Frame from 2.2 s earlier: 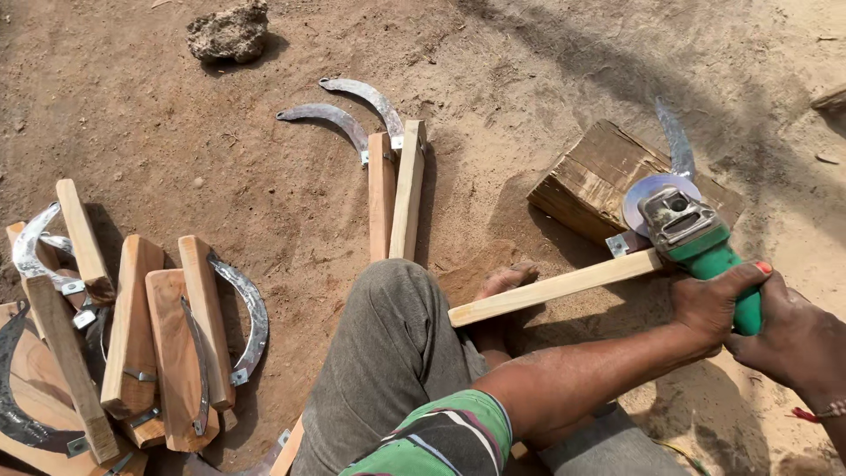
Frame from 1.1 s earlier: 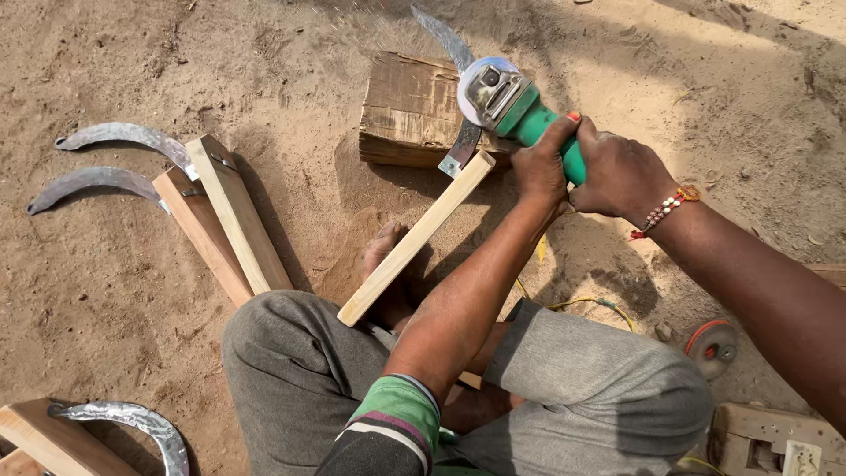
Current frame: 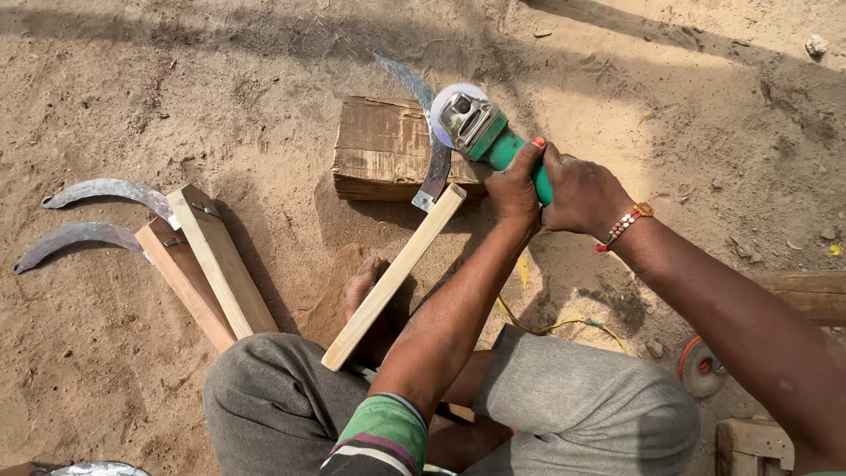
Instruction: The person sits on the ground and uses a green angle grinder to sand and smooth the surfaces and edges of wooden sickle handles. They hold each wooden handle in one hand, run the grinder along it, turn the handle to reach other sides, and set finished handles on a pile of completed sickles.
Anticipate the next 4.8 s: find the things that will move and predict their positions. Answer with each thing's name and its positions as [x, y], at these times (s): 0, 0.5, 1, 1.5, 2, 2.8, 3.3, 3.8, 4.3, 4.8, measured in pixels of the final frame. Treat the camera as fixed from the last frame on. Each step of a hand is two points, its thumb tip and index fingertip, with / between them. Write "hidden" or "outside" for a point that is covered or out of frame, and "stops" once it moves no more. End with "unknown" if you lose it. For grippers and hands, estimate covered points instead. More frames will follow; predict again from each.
green angle grinder: [492, 140] [500, 134] [487, 139] [490, 140] [477, 113] [464, 160] [476, 121] [479, 136] [595, 177] [607, 286]
left hand: [535, 150]/[533, 155] [540, 142]/[540, 151] [529, 142]/[532, 143] [532, 138]/[538, 140] [509, 93]/[514, 104] [507, 139]/[510, 140] [522, 117]/[523, 122] [528, 148]/[523, 151] [626, 240]/[585, 176] [382, 253]/[385, 242]
right hand: [550, 209]/[552, 163] [549, 214]/[557, 151] [548, 213]/[548, 146] [547, 212]/[548, 149] [528, 179]/[531, 118] [541, 202]/[535, 160] [541, 189]/[541, 130] [530, 219]/[540, 154] [557, 246]/[580, 215] [587, 272]/[605, 236]

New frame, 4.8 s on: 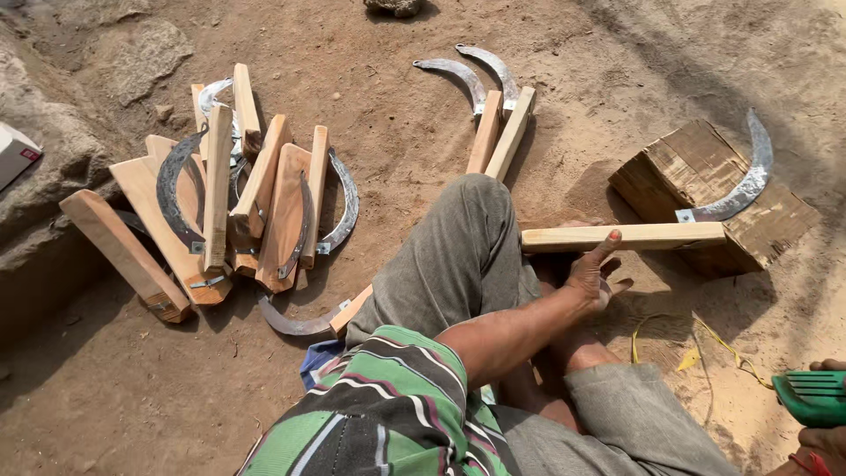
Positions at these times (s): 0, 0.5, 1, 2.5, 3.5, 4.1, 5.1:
green angle grinder: [813, 397] hidden hidden [675, 271] [743, 254] [733, 276] [715, 280]
sickle with pale wooden handle: [637, 237] [602, 183] [643, 140] [565, 107] [557, 118] [557, 120] [559, 111]
left hand: [622, 227]/[616, 233] [666, 168]/[639, 160] [715, 43]/[641, 36] [581, 104]/[544, 96] [566, 107]/[555, 104] [570, 106]/[551, 108] [579, 104]/[543, 102]
right hand: [807, 367]/outside [651, 357]/[704, 331] [581, 339]/[637, 304] [643, 323]/[699, 293] [721, 307]/[780, 278] [707, 333]/[766, 299] [675, 331]/[730, 308]

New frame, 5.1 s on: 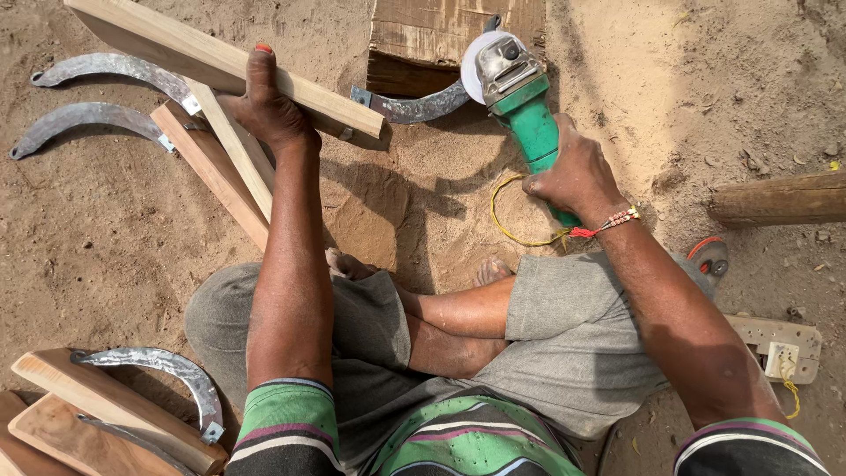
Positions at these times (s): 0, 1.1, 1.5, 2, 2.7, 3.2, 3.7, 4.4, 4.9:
green angle grinder: [525, 112] [514, 115] [511, 120] [514, 117] [541, 50] [532, 94] [527, 92] [534, 60] [544, 59]
sickle with pale wooden handle: [251, 75] [247, 77] [282, 73] [280, 54] [279, 62] [285, 68] [251, 82] stops
left hand: [262, 50]/[219, 65] [296, 75]/[204, 65] [310, 61]/[241, 53] [307, 35]/[253, 37] [294, 41]/[253, 45] [295, 46]/[255, 55] [294, 73]/[206, 69] [308, 70]/[230, 47] [304, 68]/[234, 47]
right hand: [535, 181]/[552, 125] [509, 184]/[532, 147] [508, 184]/[528, 146] [518, 185]/[530, 149] [531, 129]/[554, 96] [525, 155]/[551, 118] [517, 166]/[536, 128] [523, 134]/[549, 90] [530, 133]/[551, 98]

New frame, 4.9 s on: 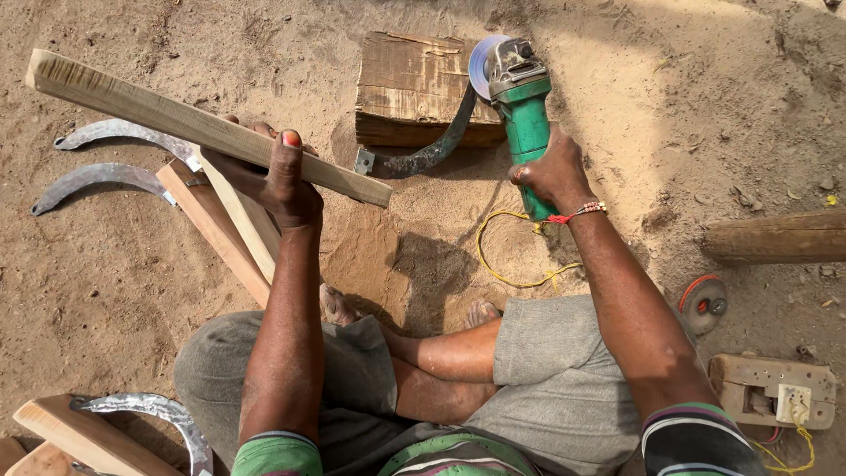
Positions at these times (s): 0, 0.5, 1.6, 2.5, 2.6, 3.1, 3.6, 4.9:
green angle grinder: [524, 110] [476, 190] [506, 127] [507, 120] [493, 151] [497, 152] [488, 173] [488, 162]
sickle with pale wooden handle: [241, 143] [257, 139] [258, 136] [254, 143] [252, 143] [249, 145] [243, 143] [250, 146]
left hand: [288, 135]/[228, 117] [298, 132]/[226, 116] [297, 130]/[238, 110] [273, 128]/[211, 114] [271, 129]/[212, 117] [274, 132]/[208, 124] [283, 133]/[210, 131] [303, 140]/[233, 116]
right hand: [514, 178]/[534, 145] [469, 251]/[477, 221] [499, 188]/[522, 156] [498, 187]/[520, 150] [489, 206]/[509, 171] [487, 220]/[512, 189] [482, 227]/[509, 192] [496, 221]/[516, 183]

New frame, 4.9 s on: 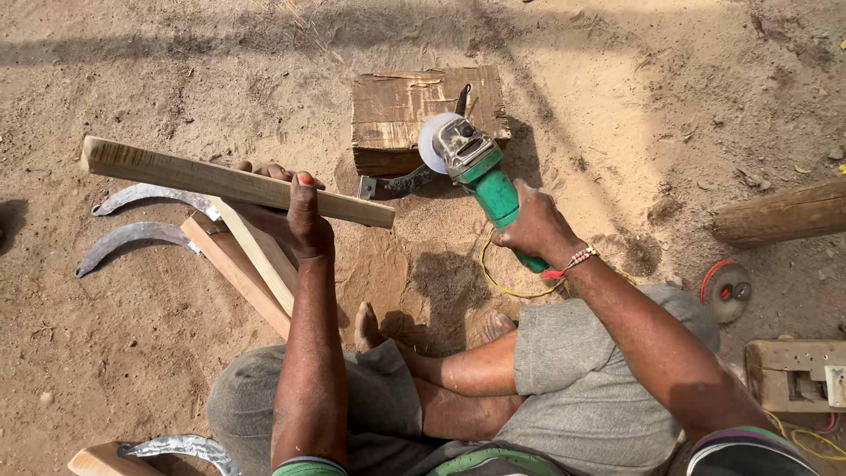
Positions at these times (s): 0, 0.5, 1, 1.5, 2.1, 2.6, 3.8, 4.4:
green angle grinder: [484, 176] [489, 173] [537, 131] [500, 191] [481, 189] [491, 173] [483, 105] [469, 185]
sickle with pale wooden handle: [259, 189] [261, 195] [329, 261] [448, 317] [452, 317] [457, 325] [257, 213] [253, 213]
left hand: [305, 177]/[242, 165] [306, 184]/[243, 165] [402, 245]/[348, 208] [478, 346]/[478, 343] [481, 348]/[480, 341] [486, 348]/[485, 345] [214, 196]/[187, 197] [212, 191]/[181, 189]
right hand: [500, 231]/[514, 193] [497, 233]/[514, 197] [536, 193]/[544, 162] [533, 244]/[526, 210] [512, 242]/[513, 206] [507, 232]/[521, 194] [493, 163]/[505, 133] [485, 239]/[493, 205]

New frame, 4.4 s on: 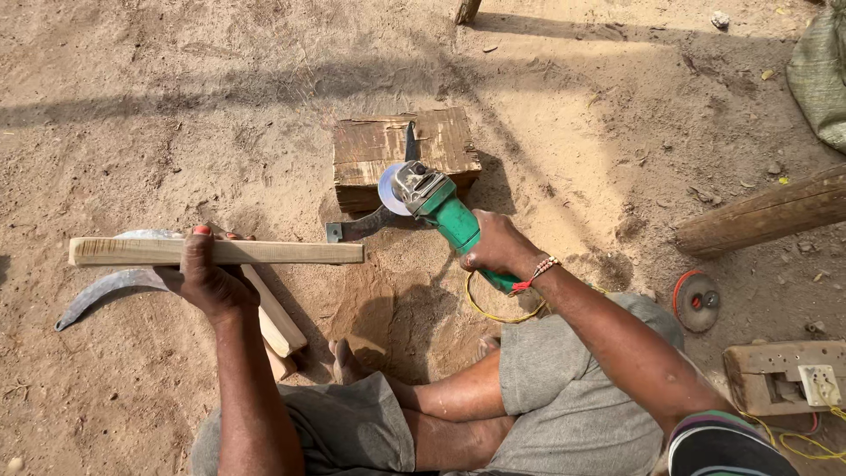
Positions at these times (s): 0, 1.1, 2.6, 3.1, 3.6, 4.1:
green angle grinder: [447, 214] [466, 243] [456, 180] [455, 172] [549, 167] [592, 148]
sickle with pale wooden handle: [241, 251] [430, 344] [239, 252] [238, 248] [237, 229] [396, 88]
left hand: [201, 232]/[170, 232] [466, 373]/[464, 369] [193, 235]/[167, 234] [193, 228]/[185, 228] [201, 196]/[145, 201] [413, 58]/[366, 32]
right hand: [465, 263]/[470, 231] [504, 289]/[493, 261] [470, 228]/[477, 200] [474, 223]/[486, 191] [538, 223]/[537, 202] [568, 201]/[572, 178]

